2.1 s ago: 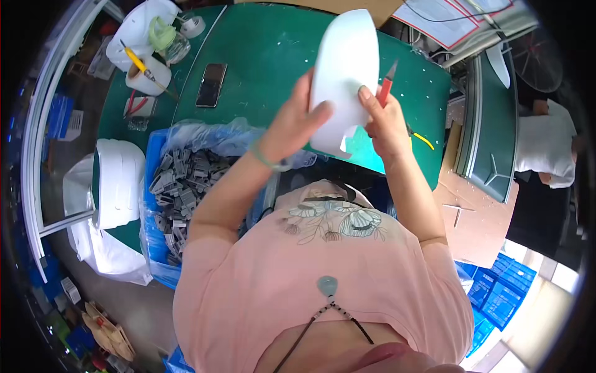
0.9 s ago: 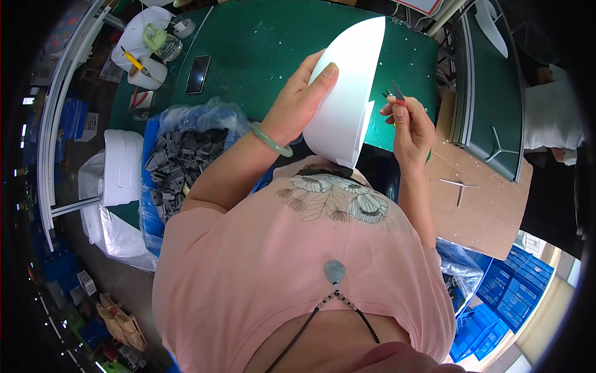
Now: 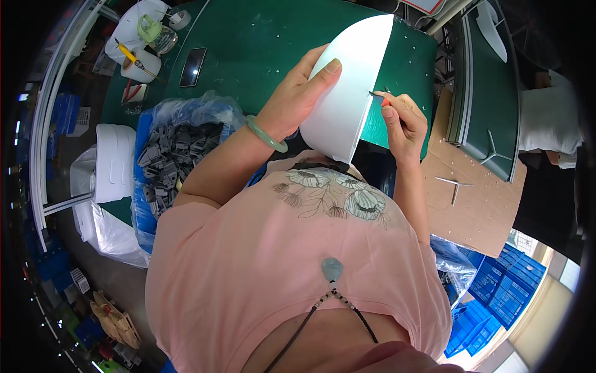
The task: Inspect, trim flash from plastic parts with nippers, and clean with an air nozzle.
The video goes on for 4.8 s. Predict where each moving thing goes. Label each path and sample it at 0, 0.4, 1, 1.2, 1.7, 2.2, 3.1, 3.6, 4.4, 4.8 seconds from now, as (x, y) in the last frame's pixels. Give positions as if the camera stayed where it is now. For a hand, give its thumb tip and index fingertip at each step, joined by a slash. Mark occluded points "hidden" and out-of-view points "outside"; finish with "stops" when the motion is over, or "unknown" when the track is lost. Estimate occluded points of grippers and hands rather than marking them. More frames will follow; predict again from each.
white U-shaped plastic part: (346, 91) (351, 93) (367, 98) (362, 96) (346, 75) (345, 78) (222, 150) (214, 168) (195, 188) (184, 183)
red-handled trimming knife: (383, 99) (384, 102) (410, 78) (408, 50) (395, 81) (377, 61) (423, 83) (400, 127) (383, 95) (401, 70)
left hand: (337, 61)/(341, 50) (344, 65)/(345, 50) (361, 89)/(356, 62) (350, 90)/(348, 62) (336, 62)/(335, 40) (316, 37)/(333, 57) (369, 97)/(382, 103) (368, 98)/(379, 81) (350, 102)/(358, 81) (346, 111)/(355, 88)
right hand: (381, 105)/(380, 92) (381, 104)/(380, 92) (406, 79)/(402, 72) (407, 49)/(402, 50) (366, 83)/(370, 91) (382, 69)/(384, 64) (406, 72)/(396, 64) (402, 132)/(402, 120) (389, 101)/(388, 91) (407, 77)/(410, 78)

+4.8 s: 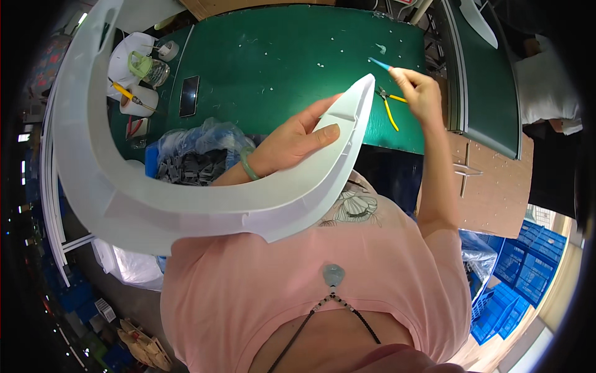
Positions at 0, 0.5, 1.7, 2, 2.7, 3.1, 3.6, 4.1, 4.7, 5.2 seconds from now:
white U-shaped plastic part: (196, 213) (182, 213) (145, 197) (167, 183) (232, 186) (276, 115) (411, 150) (402, 99) (294, 99) (294, 99)
red-handled trimming knife: (388, 68) (367, 78) (363, 71) (339, 95) (404, 104) (381, 136) (387, 150) (391, 161) (419, 203) (433, 286)
left hand: (337, 123)/(344, 97) (317, 118)/(324, 92) (282, 116)/(295, 89) (297, 119)/(311, 97) (355, 140)/(371, 129) (247, 88)/(273, 73) (356, 158)/(354, 146) (342, 157)/(346, 144) (320, 118)/(329, 113) (305, 115)/(304, 119)
right hand: (395, 74)/(398, 74) (376, 82)/(380, 74) (366, 75)/(372, 74) (340, 99)/(341, 91) (408, 106)/(400, 103) (374, 132)/(368, 137) (373, 144)/(364, 141) (380, 156)/(378, 156) (411, 197)/(408, 195) (432, 282)/(434, 282)

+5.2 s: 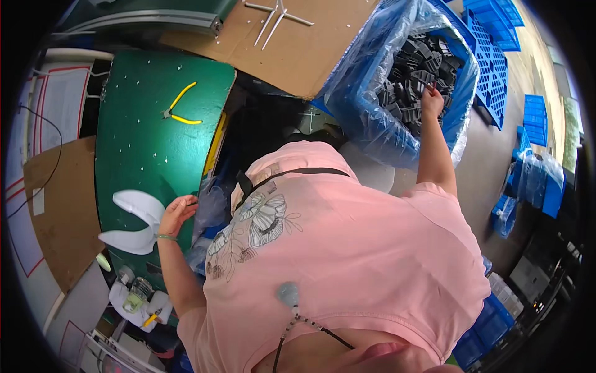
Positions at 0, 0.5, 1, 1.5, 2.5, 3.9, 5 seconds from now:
white U-shaped plastic part: (149, 228) (148, 216) (165, 193) (164, 206) (164, 206) (164, 206) (183, 189)
red-handled trimming knife: (430, 89) (386, 70) (261, 47) (172, 193) hidden hidden hidden
gray plastic insert: hidden hidden (223, 83) (183, 215) (136, 126) hidden (152, 127)
gray plastic insert: hidden hidden hidden hidden hidden (149, 199) (152, 215)
left hand: (179, 194)/(186, 189) (156, 206)/(134, 202) (169, 160)/(141, 161) (177, 225)/(160, 215) (213, 298)/(218, 295) (147, 204)/(145, 200) (155, 212)/(151, 222)
right hand: (425, 87)/(427, 85) (428, 84)/(434, 77) (250, 70)/(245, 63) (186, 209)/(188, 196) (139, 134)/(145, 119) (141, 157)/(147, 150) (152, 139)/(148, 118)

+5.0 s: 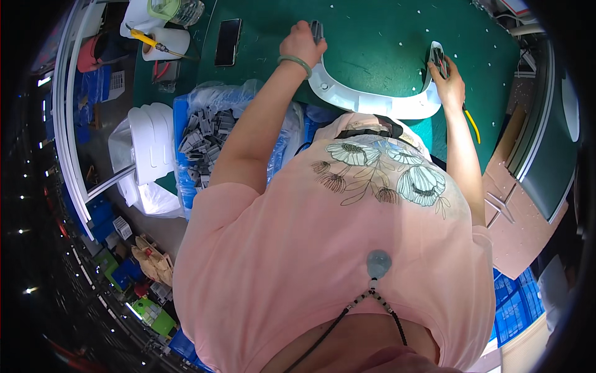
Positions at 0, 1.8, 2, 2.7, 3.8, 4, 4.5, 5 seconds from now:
white U-shaped plastic part: (374, 104) (390, 153) (381, 149) (348, 91) (376, 182) (366, 178) (138, 154) (147, 140)
red-handled trimming knife: hidden (481, 113) (471, 121) hidden (490, 144) (484, 124) (484, 120) (455, 107)
gray plastic insert: (439, 62) (450, 126) (442, 133) (424, 144) (464, 164) (454, 151) hidden hidden
gray plastic insert: (317, 33) (301, 62) (304, 60) hidden (314, 84) (284, 81) hidden hidden
left hand: (323, 40)/(304, 30) (454, 135)/(469, 97) (447, 143)/(462, 113) (320, 100)/(358, 76) (362, 193)/(373, 185) (349, 196)/(361, 187) (144, 165)/(130, 156) (140, 148)/(123, 145)
right hand: (429, 61)/(446, 55) (458, 113)/(456, 110) (451, 122)/(449, 121) (441, 123)/(429, 119) (480, 131)/(470, 140) (472, 112)/(467, 119) (472, 107)/(461, 109) (442, 100)/(438, 100)

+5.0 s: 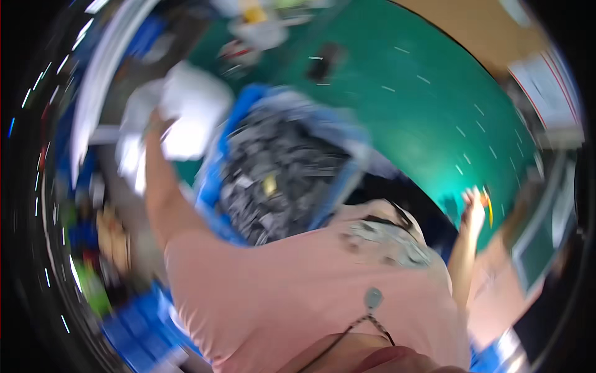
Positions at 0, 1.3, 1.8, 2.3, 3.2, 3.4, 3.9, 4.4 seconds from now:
red-handled trimming knife: (483, 199) (542, 223) (516, 269) (493, 298) hidden hidden (494, 280) (493, 262)
white U-shaped plastic part: hidden (540, 174) (514, 169) (516, 158) (509, 160) (510, 160) (507, 149) (453, 127)
yellow-handled nippers: (488, 205) (488, 205) (488, 205) (488, 205) (488, 205) (488, 205) (488, 205) (474, 212)
white branched plastic sprue: hidden (575, 222) (564, 218) (488, 289) (492, 279) (494, 304) hidden hidden
bunch of white plastic sprues: (490, 283) (490, 283) (490, 283) (490, 283) (494, 272) (496, 299) hidden hidden
left hand: (180, 110)/(164, 95) (538, 174)/(529, 165) (474, 126)/(468, 127) (501, 129)/(494, 129) (489, 128)/(482, 134) (490, 127)/(481, 131) (475, 120)/(476, 115) (441, 98)/(439, 103)
right hand: (476, 191)/(472, 190) (532, 213)/(536, 211) (575, 218)/(573, 220) (486, 291)/(486, 290) (495, 277)/(493, 279) (496, 306)/(495, 306) (491, 275)/(487, 275) (476, 204)/(480, 207)

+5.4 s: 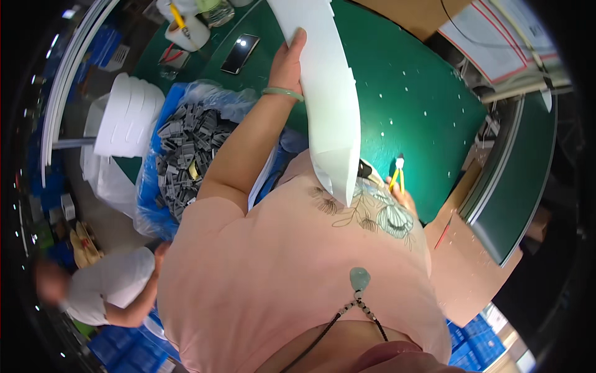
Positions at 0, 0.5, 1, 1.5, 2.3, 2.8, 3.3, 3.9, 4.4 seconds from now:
white U-shaped plastic part: (326, 79) (369, 101) (371, 119) (369, 125) (370, 131) (375, 110) (376, 108) (374, 121) (306, 93)
yellow-handled nippers: (398, 177) (410, 137) (404, 143) (402, 143) (405, 145) (424, 98) (417, 85) (410, 98) (394, 146)
left hand: (301, 29)/(309, 29) (358, 27)/(357, 24) (352, 39)/(358, 34) (353, 35)/(356, 36) (363, 38)/(361, 38) (373, 65)/(376, 70) (373, 64)/(377, 68) (374, 73)/(373, 81) (313, 87)/(305, 62)
right hand: (397, 183)/(390, 177) (402, 152)/(399, 139) (399, 160)/(399, 144) (396, 157)/(397, 141) (398, 159)/(399, 146) (414, 107)/(414, 97) (407, 94)/(411, 83) (402, 97)/(404, 96) (428, 174)/(435, 174)

